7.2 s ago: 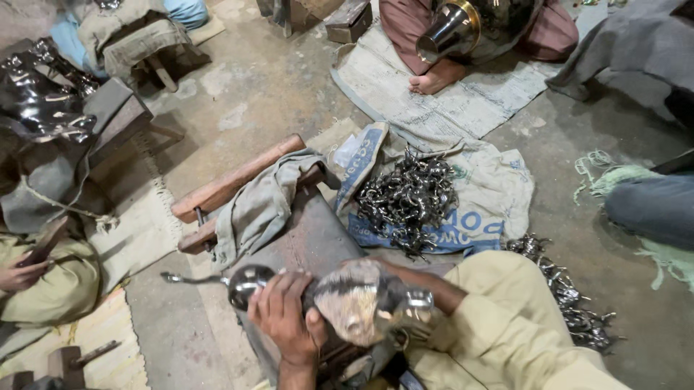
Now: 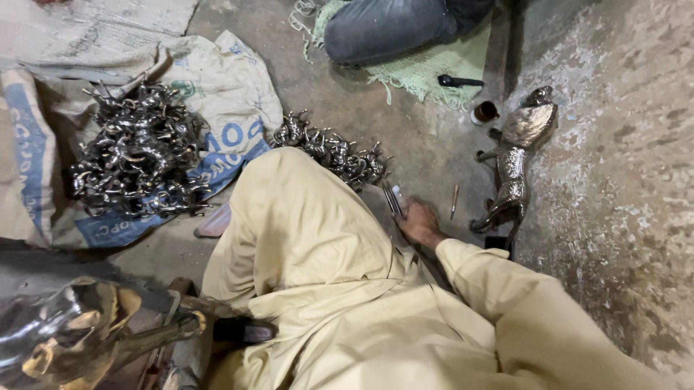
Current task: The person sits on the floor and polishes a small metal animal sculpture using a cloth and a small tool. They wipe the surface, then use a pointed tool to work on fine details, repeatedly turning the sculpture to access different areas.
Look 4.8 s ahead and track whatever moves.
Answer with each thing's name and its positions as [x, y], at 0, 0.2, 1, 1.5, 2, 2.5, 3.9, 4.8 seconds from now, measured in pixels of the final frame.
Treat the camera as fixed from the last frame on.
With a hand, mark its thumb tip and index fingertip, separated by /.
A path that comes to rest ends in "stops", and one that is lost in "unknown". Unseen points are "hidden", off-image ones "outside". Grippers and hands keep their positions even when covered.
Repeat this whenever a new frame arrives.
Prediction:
shiny metal lion sculpture: hidden [82, 329] [94, 353] [87, 389] [81, 384] [105, 350] hidden [141, 302]
bunch of thin dark metal chisels: [391, 199] [406, 199] [416, 216] [416, 232] [414, 286] hidden hidden hidden
right hand: [397, 215]/[410, 207] [400, 213]/[415, 190] [416, 194]/[428, 177] [361, 170]/[363, 155] [203, 359]/[171, 253] [197, 349]/[166, 293] [180, 264]/[182, 248] [183, 275]/[167, 249]

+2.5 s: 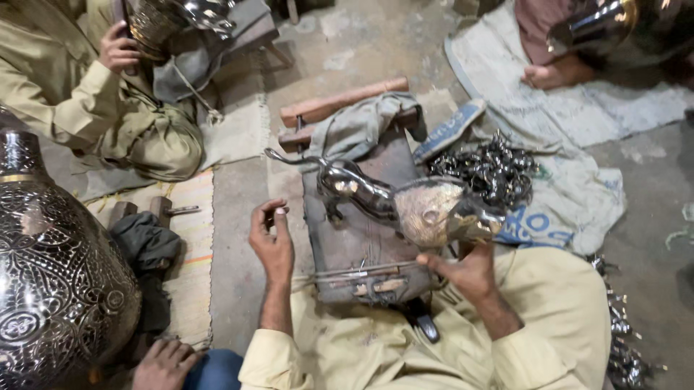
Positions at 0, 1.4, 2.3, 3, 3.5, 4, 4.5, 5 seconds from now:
shiny metal lion sculpture: [401, 206] hidden [420, 209] [409, 194] [421, 199] [409, 192] [405, 193] [403, 208]
grey polishing cloth: [356, 128] hidden [323, 174] [325, 216] [339, 198] [355, 229] [347, 230] [282, 244]
left hand: [280, 204]/[280, 196] [217, 24]/[213, 9] [359, 186]/[351, 170] [343, 203]/[328, 189] [391, 219]/[388, 203] [417, 262]/[423, 250] [373, 243]/[375, 228] [248, 249]/[242, 237]
right hand: [420, 255]/[444, 218] [441, 218]/[450, 213] [449, 222]/[459, 204] [412, 235]/[421, 234] [414, 250]/[419, 235] [437, 256]/[431, 230] [429, 250]/[423, 234] [409, 246]/[414, 232]

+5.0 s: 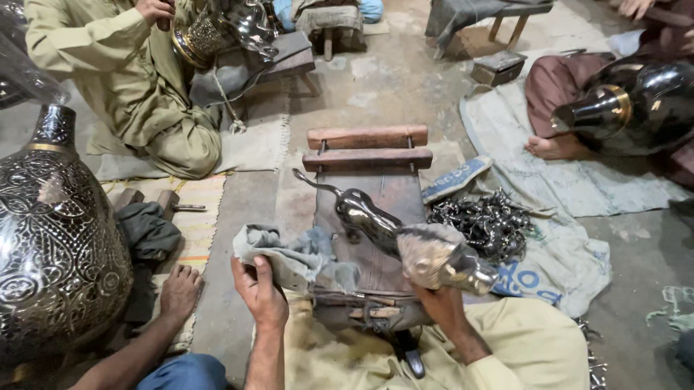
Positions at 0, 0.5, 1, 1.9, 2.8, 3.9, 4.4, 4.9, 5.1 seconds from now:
shiny metal lion sculpture: [407, 244] [390, 279] [383, 308] [378, 310] [388, 276] [525, 276] [529, 271] [494, 270] [490, 269]
grey polishing cloth: [291, 258] [328, 253] [330, 273] [325, 273] [259, 256] [364, 262] [363, 265] [358, 265] [383, 272]
left hand: [262, 256]/[257, 244] [349, 233]/[344, 217] [357, 278]/[360, 257] [338, 266]/[336, 246] [219, 244]/[228, 225] [383, 303]/[394, 283] [372, 316]/[380, 296] [375, 301]/[377, 295] [337, 304]/[325, 290]
right hand: [407, 281]/[414, 268] [417, 280]/[421, 277] [414, 293]/[421, 290] [415, 295]/[422, 296] [425, 293]/[431, 284] [519, 309]/[556, 285] [506, 304]/[524, 302] [488, 306]/[501, 283] [496, 314]/[501, 290]

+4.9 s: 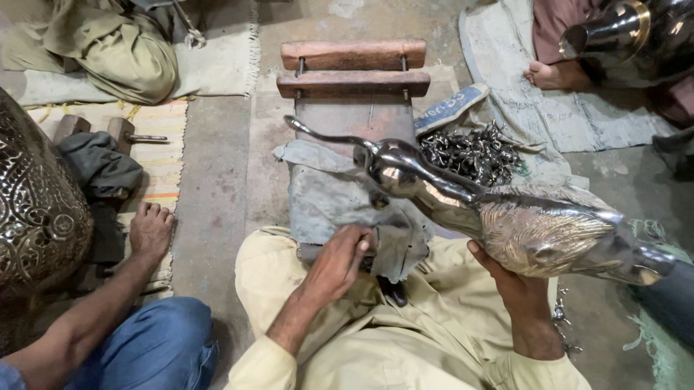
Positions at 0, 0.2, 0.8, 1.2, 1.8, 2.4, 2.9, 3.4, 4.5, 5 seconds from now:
shiny metal lion sculpture: [488, 214] [484, 213] [367, 200] [333, 220] [327, 191] [335, 195] [330, 195] stops
grey polishing cloth: [347, 206] [376, 216] stops
small pointed tool with brown handle: hidden hidden hidden hidden [355, 262] [422, 247] [365, 200] [365, 206] [430, 175] [439, 158]
left hand: [363, 243]/[365, 237] [323, 246]/[310, 231] [298, 280]/[292, 268] [316, 311]/[315, 304] [342, 270]/[330, 220] [346, 256]/[331, 220] [345, 258]/[332, 224] [345, 254]/[331, 218] [374, 289]/[364, 267] [372, 286]/[361, 267]
right hand: [477, 250]/[493, 227] [484, 257]/[492, 234] [417, 208]/[416, 191] [377, 195]/[373, 167] [352, 271]/[344, 251] [411, 247]/[420, 232] [358, 204]/[362, 195] [362, 210]/[361, 204] [426, 170]/[431, 164] [413, 159]/[416, 153]

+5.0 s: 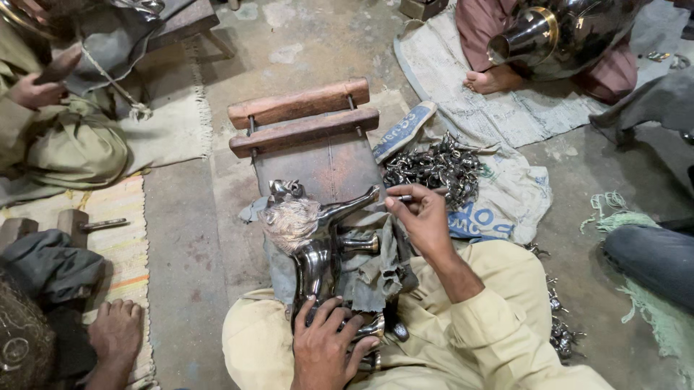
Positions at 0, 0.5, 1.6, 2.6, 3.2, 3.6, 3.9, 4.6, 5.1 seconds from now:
shiny metal lion sculpture: [312, 257] [311, 254] [313, 258] [341, 242] [351, 246] [350, 233] stops
small pointed tool with brown handle: [412, 196] [392, 178] [395, 186] [477, 263] [437, 238] [426, 194] [382, 182] [354, 165] [354, 168]
left hand: [373, 339]/[358, 320] [372, 339]/[357, 318] [374, 344]/[360, 320] [426, 269]/[407, 263] [318, 203]/[314, 198] [309, 204]/[306, 198] [310, 210]/[304, 201] [309, 215]/[304, 202] [307, 215]/[301, 203]
right hand: [387, 201]/[388, 193] [372, 186]/[375, 180] [381, 195]/[382, 190] [466, 264]/[460, 259] [409, 240]/[411, 232] [407, 205]/[406, 193] [373, 180]/[374, 171] [346, 162]/[348, 160] [344, 166]/[346, 165]

